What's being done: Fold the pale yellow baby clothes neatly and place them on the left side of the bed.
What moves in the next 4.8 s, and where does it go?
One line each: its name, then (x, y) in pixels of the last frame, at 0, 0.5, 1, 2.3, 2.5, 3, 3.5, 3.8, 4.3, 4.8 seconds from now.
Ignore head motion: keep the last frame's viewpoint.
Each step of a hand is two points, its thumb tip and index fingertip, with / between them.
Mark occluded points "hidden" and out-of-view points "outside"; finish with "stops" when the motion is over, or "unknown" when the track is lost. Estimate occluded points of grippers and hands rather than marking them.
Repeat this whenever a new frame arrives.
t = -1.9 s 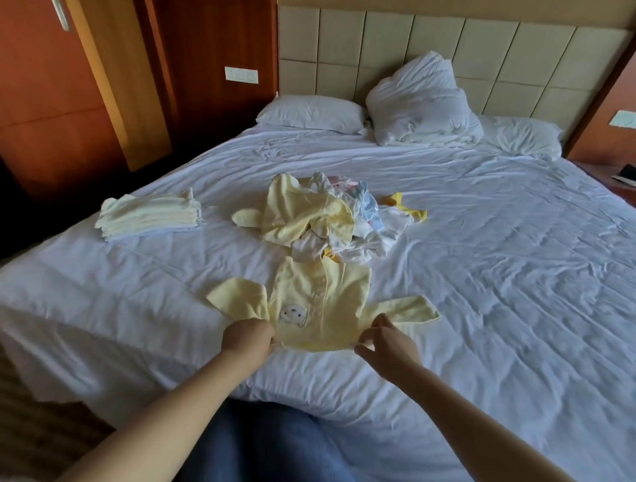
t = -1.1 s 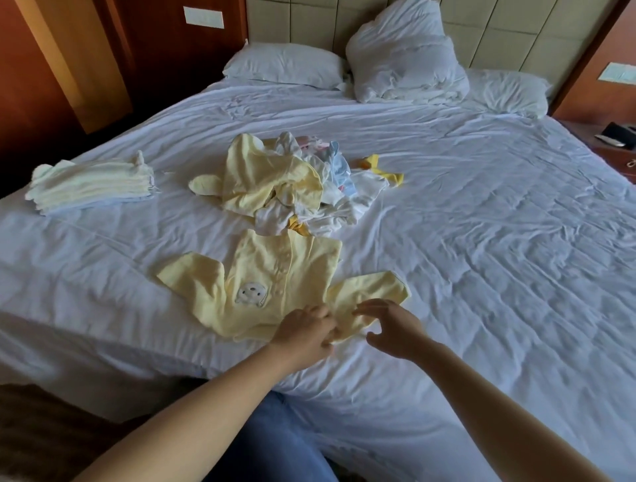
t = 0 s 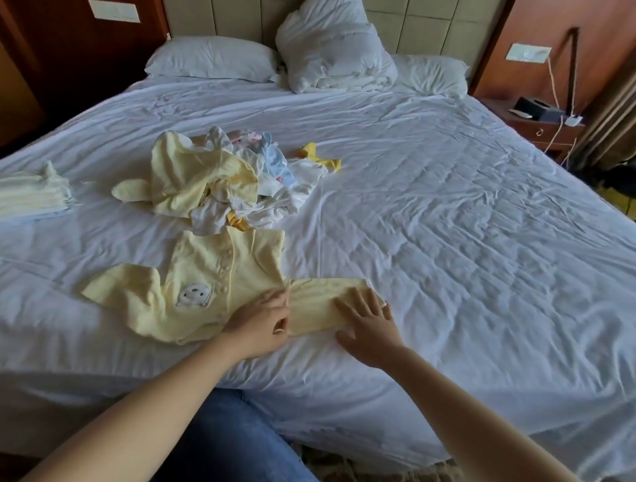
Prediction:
pale yellow buttoned baby shirt: (227, 281) (227, 285) (225, 303) (205, 303) (201, 298) (221, 297) (224, 286) stops
left hand: (286, 329)/(282, 331) (259, 323)/(261, 314) (134, 326)/(142, 311) (135, 320)/(101, 315) (120, 318)/(102, 314) (127, 344)/(140, 322) (191, 327)/(182, 295) (193, 309)/(196, 300) (206, 315)/(198, 281) (230, 317)/(221, 285)
right hand: (337, 331)/(337, 296) (304, 318)/(295, 299) (161, 285)/(145, 275) (99, 259)/(87, 266) (84, 251)/(61, 255) (196, 271)/(185, 270) (249, 304)/(244, 304) (244, 303)/(250, 307) (233, 313)/(236, 286) (254, 317)/(254, 289)

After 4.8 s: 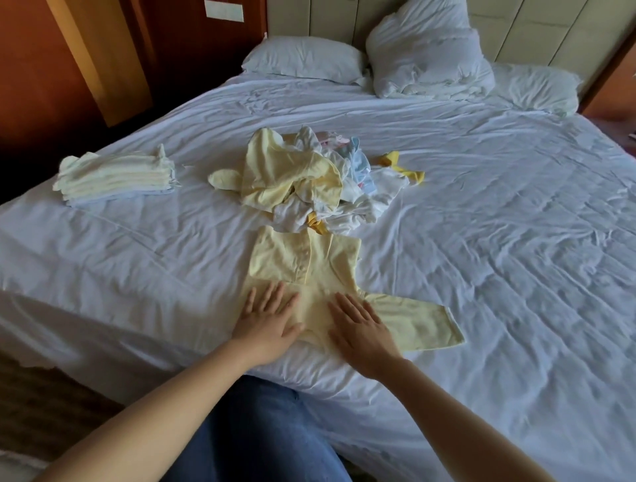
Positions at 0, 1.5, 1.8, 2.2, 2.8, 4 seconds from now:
left hand: (306, 319)/(299, 285) (385, 308)/(389, 308) (335, 291)/(331, 301) (261, 289)/(255, 301) (283, 314)/(289, 296) (257, 343)/(263, 303)
right hand: (330, 326)/(330, 295) (430, 317)/(410, 311) (381, 316)/(370, 292) (325, 322)/(324, 292) (322, 306)/(310, 290) (315, 329)/(314, 298)

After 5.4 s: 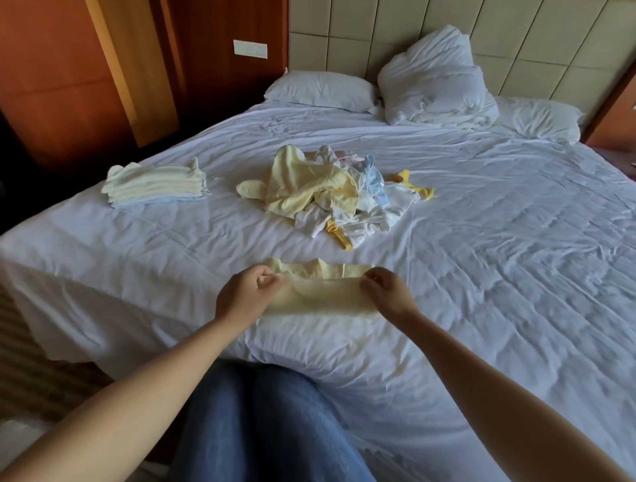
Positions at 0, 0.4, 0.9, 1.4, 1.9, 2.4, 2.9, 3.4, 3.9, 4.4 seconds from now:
pale yellow buttoned baby shirt: (318, 290) (316, 281) (314, 288) (322, 285) (317, 284) (314, 282) (224, 230) (153, 207) (155, 219) (151, 219)
left hand: (282, 277)/(274, 284) (283, 245)/(276, 249) (282, 264)/(279, 262) (309, 289)/(304, 267) (294, 280)/(286, 263) (276, 277)/(285, 265) (177, 230)/(187, 214) (106, 208)/(114, 194) (115, 229)/(120, 212) (144, 221)/(145, 214)
right hand: (364, 281)/(361, 285) (360, 249)/(355, 251) (354, 259)/(351, 263) (338, 284)/(338, 267) (343, 286)/(345, 265) (352, 281)/(343, 266) (263, 229)/(260, 208) (188, 205)/(185, 190) (190, 215)/(185, 205) (164, 224)/(163, 213)

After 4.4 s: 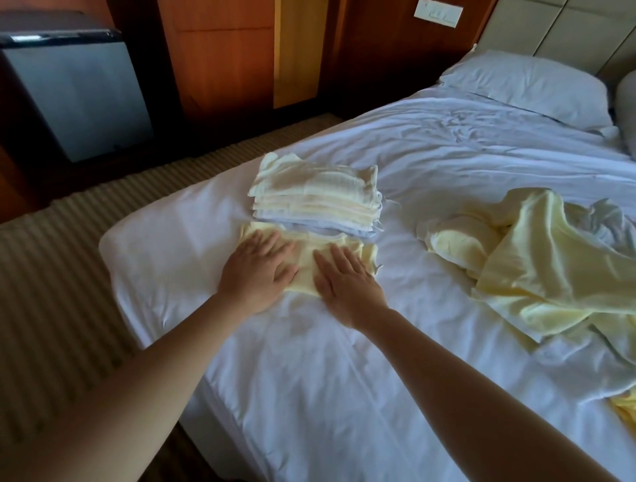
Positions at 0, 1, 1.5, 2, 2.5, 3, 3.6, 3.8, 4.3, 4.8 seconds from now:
pale yellow baby top with white trim: (552, 266) (552, 266) (547, 257) (554, 298) (593, 479) outside outside outside outside outside
left hand: (296, 265)/(291, 240) (583, 373)/(579, 347) (573, 309)/(575, 284) outside/(621, 382) outside outside outside outside outside unknown
right hand: (319, 273)/(318, 248) outside/(635, 356) outside outside outside outside outside outside outside unknown

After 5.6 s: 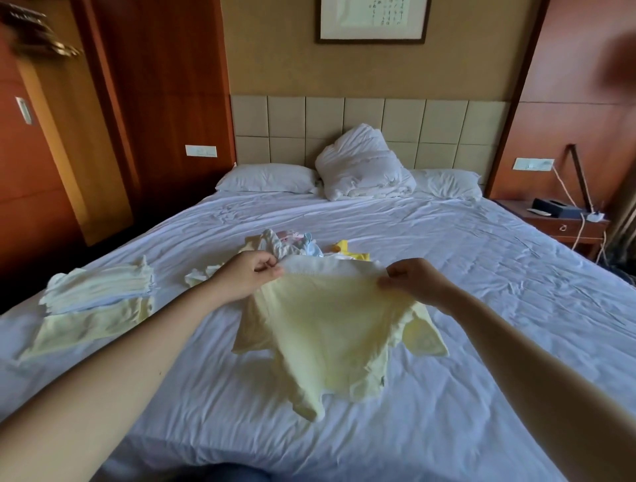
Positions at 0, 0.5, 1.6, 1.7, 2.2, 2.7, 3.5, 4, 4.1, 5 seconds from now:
pale yellow baby top with white trim: (330, 323) (326, 330) (341, 328) (343, 344) (345, 364) (343, 371) (335, 370) (327, 365) (323, 367) (332, 372)
left hand: (283, 270)/(276, 279) (283, 284)/(276, 292) (292, 351)/(294, 352) (293, 368)/(294, 368) (314, 385)/(302, 385) (307, 356)/(304, 349) (270, 345)/(266, 346) (221, 351)/(217, 354) (242, 349)/(241, 349) (340, 343)/(318, 328)
right hand: (380, 284)/(396, 291) (377, 277)/(375, 285) (388, 354)/(383, 352) (388, 378)/(385, 376) (379, 378)/(377, 383) (331, 347)/(320, 332) (313, 320)/(303, 319) (274, 350)/(249, 349) (287, 348)/(271, 350) (349, 373)/(349, 369)

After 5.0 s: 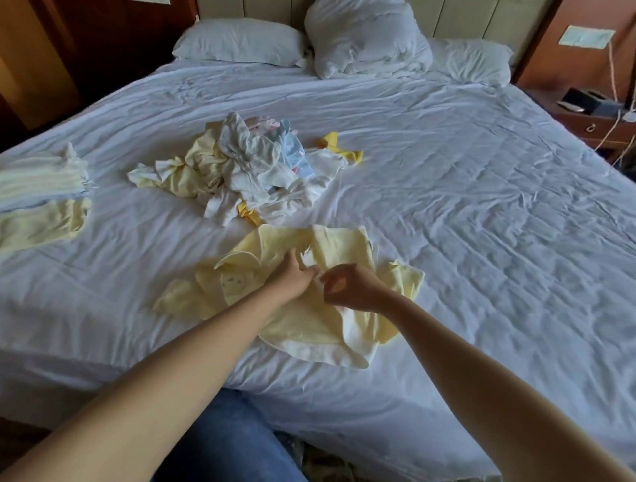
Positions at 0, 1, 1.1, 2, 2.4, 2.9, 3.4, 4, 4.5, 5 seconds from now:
left hand: (318, 264)/(293, 244) (303, 235)/(309, 217) (305, 233)/(313, 218) (298, 235)/(311, 219) (367, 293)/(364, 264) (384, 332)/(382, 285) (383, 359)/(376, 299) (363, 359)/(359, 325) (244, 288)/(234, 257) (224, 285)/(205, 245)
right hand: (325, 299)/(325, 295) (357, 237)/(349, 221) (353, 237)/(348, 224) (364, 232)/(367, 219) (381, 277)/(385, 277) (406, 283)/(418, 285) (389, 311)/(388, 285) (385, 324)/(375, 295) (282, 277)/(272, 257) (248, 235)/(237, 236)

